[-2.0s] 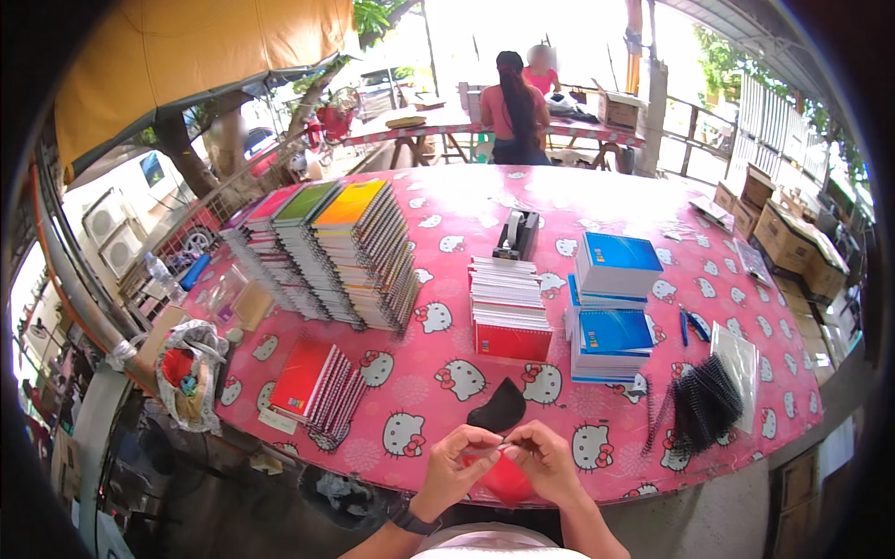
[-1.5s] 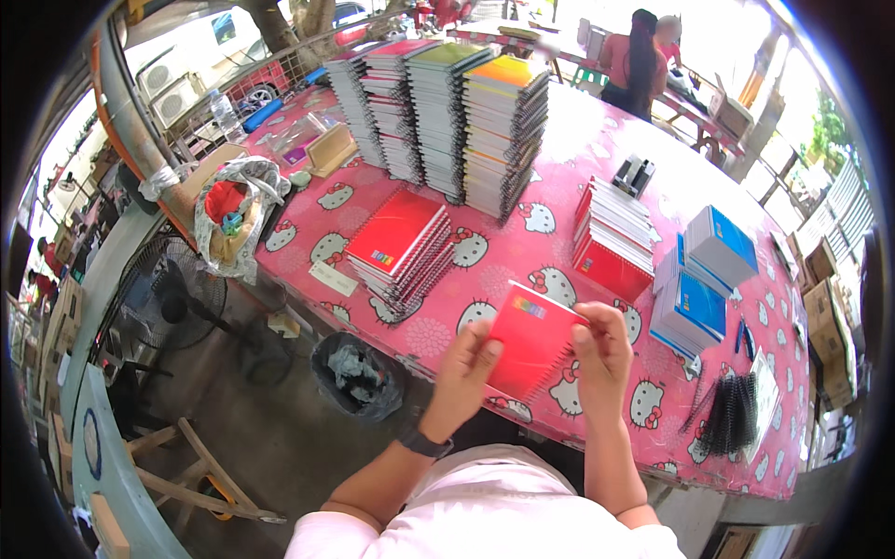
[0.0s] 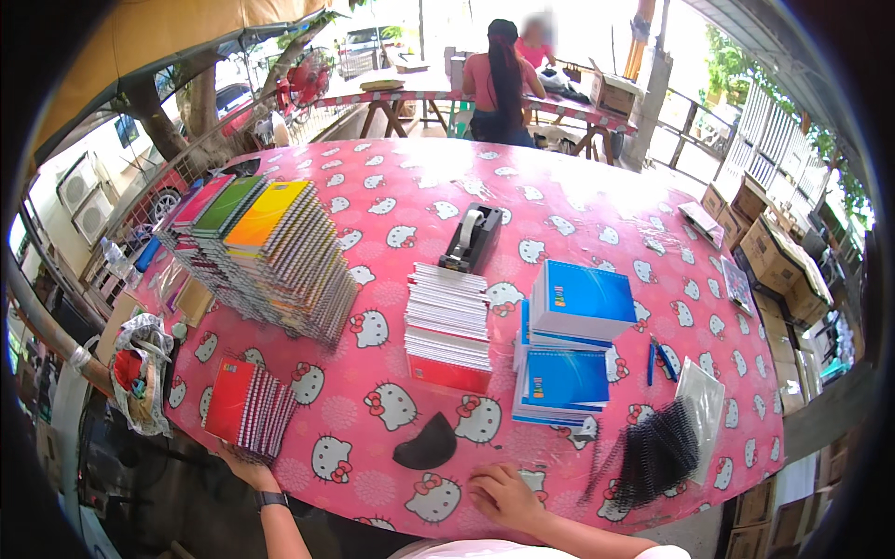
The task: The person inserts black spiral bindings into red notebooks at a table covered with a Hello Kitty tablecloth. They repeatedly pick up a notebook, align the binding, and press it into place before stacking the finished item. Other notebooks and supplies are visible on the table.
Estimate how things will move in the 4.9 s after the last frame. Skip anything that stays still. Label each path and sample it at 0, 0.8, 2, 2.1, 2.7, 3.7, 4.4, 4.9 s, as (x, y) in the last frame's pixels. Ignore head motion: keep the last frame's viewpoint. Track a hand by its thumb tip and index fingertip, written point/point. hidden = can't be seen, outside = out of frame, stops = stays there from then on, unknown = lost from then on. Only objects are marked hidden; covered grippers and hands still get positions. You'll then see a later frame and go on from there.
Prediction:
left hand: (231, 443)/(219, 435) (403, 539)/(398, 533) (350, 536)/(354, 530) (332, 532)/(339, 524) (266, 469)/(286, 457) (316, 544)/(311, 543) outside outside
right hand: (474, 500)/(472, 487) (470, 485)/(466, 471) (470, 485)/(468, 472) (469, 486)/(468, 472) (479, 494)/(478, 480) (339, 507)/(321, 498) (337, 480)/(319, 477) (330, 479)/(323, 477)

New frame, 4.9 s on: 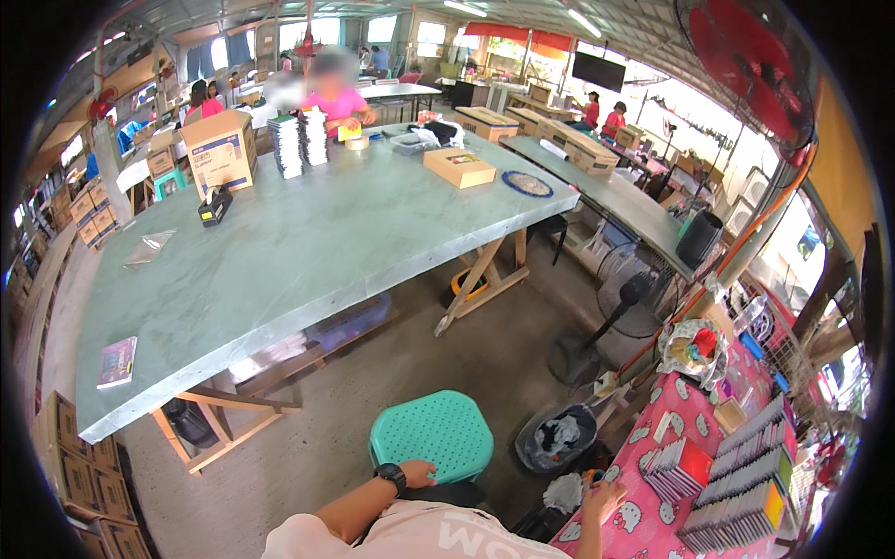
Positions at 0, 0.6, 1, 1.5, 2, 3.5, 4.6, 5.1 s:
red notebook: outside outside outside outside outside outside (627, 551) (634, 533)
black rubber pad: outside outside outside outside outside outside outside (643, 557)
left hand: (434, 485)/(433, 472) (466, 485)/(468, 475) (533, 513)/(523, 502) (597, 548)/(592, 548) (608, 542)/(599, 537) (610, 547)/(601, 540) (633, 538)/(641, 535) (640, 523)/(648, 520)
right hand: (592, 493)/(596, 489) (583, 514)/(587, 510) (577, 550)/(585, 550) (574, 551)/(577, 551) (579, 549)/(577, 551) outside outside outside/(638, 558)

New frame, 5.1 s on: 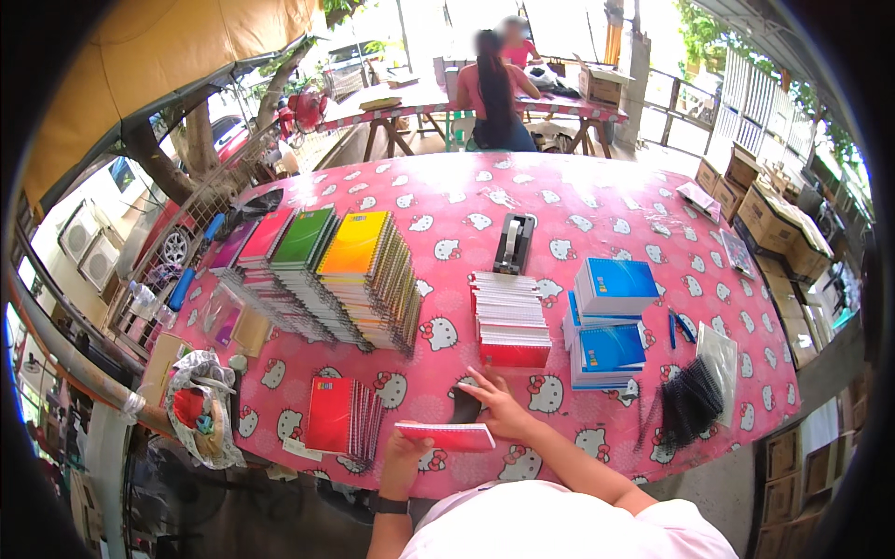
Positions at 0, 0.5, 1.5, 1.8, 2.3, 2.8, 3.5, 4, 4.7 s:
red notebook: (445, 436) (502, 434) (499, 416) (506, 437) (493, 432) (483, 429) (482, 429) (483, 435) (482, 438)
black rubber pad: (467, 404) (461, 384) (461, 384) (461, 384) (461, 384) (461, 384) (461, 384) (461, 384) (536, 417)
black spiral coil: hidden hidden hidden hidden (646, 416) (541, 421) (540, 426) (532, 434) (524, 447)
left hand: (433, 440)/(422, 430) (495, 437)/(488, 432) (506, 426)/(495, 396) (501, 436)/(514, 427) (497, 440)/(510, 428) (493, 431)/(499, 423) (495, 432)/(498, 424) (515, 441)/(513, 432) (509, 447)/(511, 435)
right hand: (479, 418)/(461, 390) (534, 425)/(529, 426) (516, 402)/(515, 403) (561, 406)/(565, 403) (663, 383)/(660, 384) (543, 423)/(535, 413) (531, 436)/(523, 425) (485, 386)/(485, 367) (520, 428)/(530, 403)

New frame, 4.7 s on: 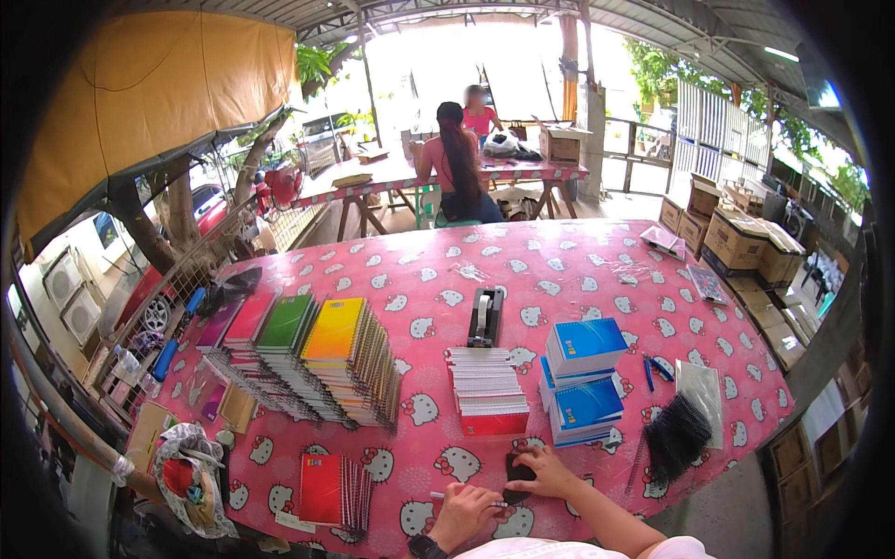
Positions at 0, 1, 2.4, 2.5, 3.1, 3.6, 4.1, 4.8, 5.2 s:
red notebook: (471, 502) (469, 508) (461, 507) (463, 507) (465, 507) (474, 504) (484, 514) (492, 520) (475, 514)
black rubber pad: (519, 477) (511, 494) (492, 499) (492, 488) (476, 496) (501, 466) stops
black spiral coil: (515, 506) (496, 508) (472, 506) (473, 508) (476, 506) (477, 495) (483, 500) stops
left hand: (499, 507)/(499, 497) (479, 514)/(473, 508) (452, 503)/(433, 481) (448, 500)/(433, 481) (441, 497)/(435, 483) (457, 491)/(458, 481) (470, 501)/(471, 491) (472, 503)/(470, 499) (454, 489)/(451, 483)
right hand: (508, 489)/(515, 465) (519, 499)/(505, 495) (502, 500)/(486, 498) (491, 499)/(490, 492) (478, 502)/(471, 493) (472, 500)/(468, 483) (468, 513)/(468, 479) (474, 504)/(481, 495) (486, 492)/(485, 470)

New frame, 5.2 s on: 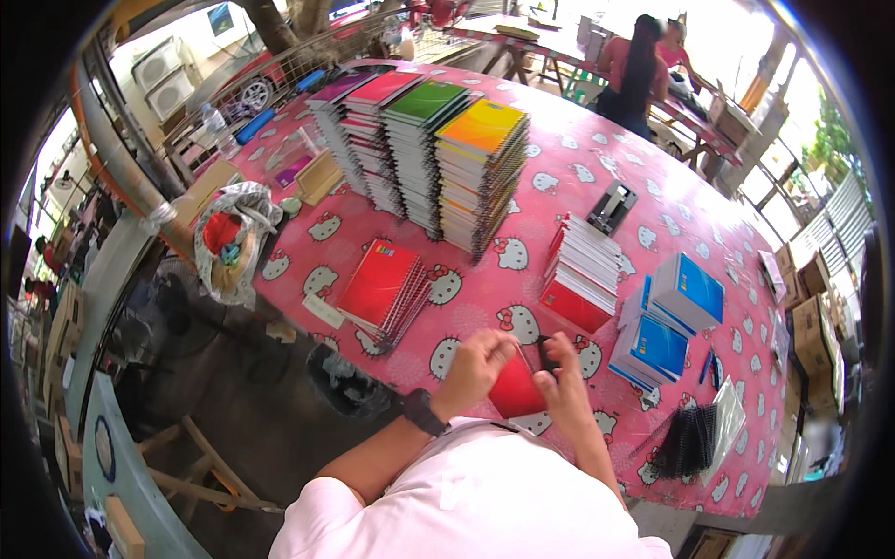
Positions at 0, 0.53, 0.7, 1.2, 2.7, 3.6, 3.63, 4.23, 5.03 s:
red notebook: (516, 384) (372, 277) stops
red notebook: (575, 309) (575, 309) (575, 309) (566, 300) (507, 347) (516, 351) (515, 351) (514, 372) (512, 369)
black rubber pad: (548, 352) (554, 357) (558, 358) (565, 363) stops
black spiral coil: (533, 372) (393, 286) stops
black spiral coil: hidden hidden hidden hidden hidden (620, 395) (608, 389) (558, 396) (558, 399)
left hand: (513, 347)/(511, 340) (333, 293)/(321, 286) (352, 295)/(329, 274) (413, 309)/(410, 281) (509, 357)/(529, 348) (525, 366)/(544, 361) (526, 367)/(545, 362) (532, 387)/(537, 379) (529, 388)/(535, 380)
right hand: (539, 368)/(548, 346) (544, 390)/(548, 376) (541, 388)/(545, 375) (581, 305)/(586, 295) (590, 372)/(587, 371) (619, 398)/(617, 385) (610, 394)/(607, 382) (553, 394)/(548, 379) (550, 396)/(543, 386)

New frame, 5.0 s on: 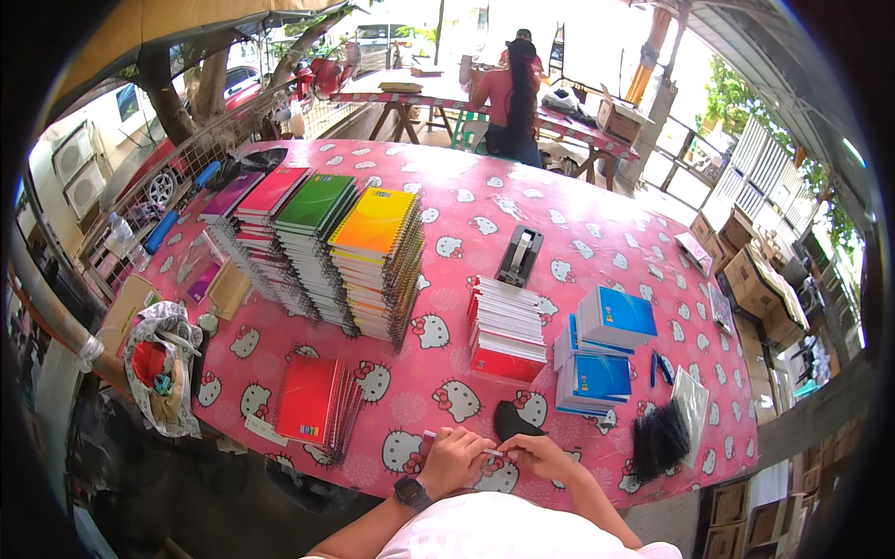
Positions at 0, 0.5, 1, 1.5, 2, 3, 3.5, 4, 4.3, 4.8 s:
red notebook: (464, 446) (466, 446) (467, 449) (464, 452) (462, 453) (460, 458) (448, 446) (460, 464) (464, 464) (470, 461)
black rubber pad: (513, 422) (513, 422) (515, 425) (511, 426) (517, 430) (500, 460) (484, 454) (480, 445) (485, 431) (495, 417)
black spiral coil: (517, 457) (520, 457) (521, 463) (516, 474) (512, 475) (483, 467) (467, 456) (469, 462) (470, 460) (478, 447)
left hand: (487, 456)/(490, 448) (490, 457)/(491, 448) (499, 466)/(498, 455) (495, 471)/(493, 458) (493, 473)/(488, 461) (470, 464)/(469, 429) (431, 443)/(420, 416) (436, 446)/(438, 431) (439, 447)/(443, 434) (461, 436)/(460, 430)
right hand: (509, 456)/(499, 449) (512, 456)/(508, 440) (525, 435)/(521, 417) (521, 455)/(511, 429) (522, 450)/(524, 433) (512, 469)/(495, 460) (486, 461)/(476, 451) (482, 452)/(472, 443) (477, 447)/(479, 432) (465, 442)/(470, 428)

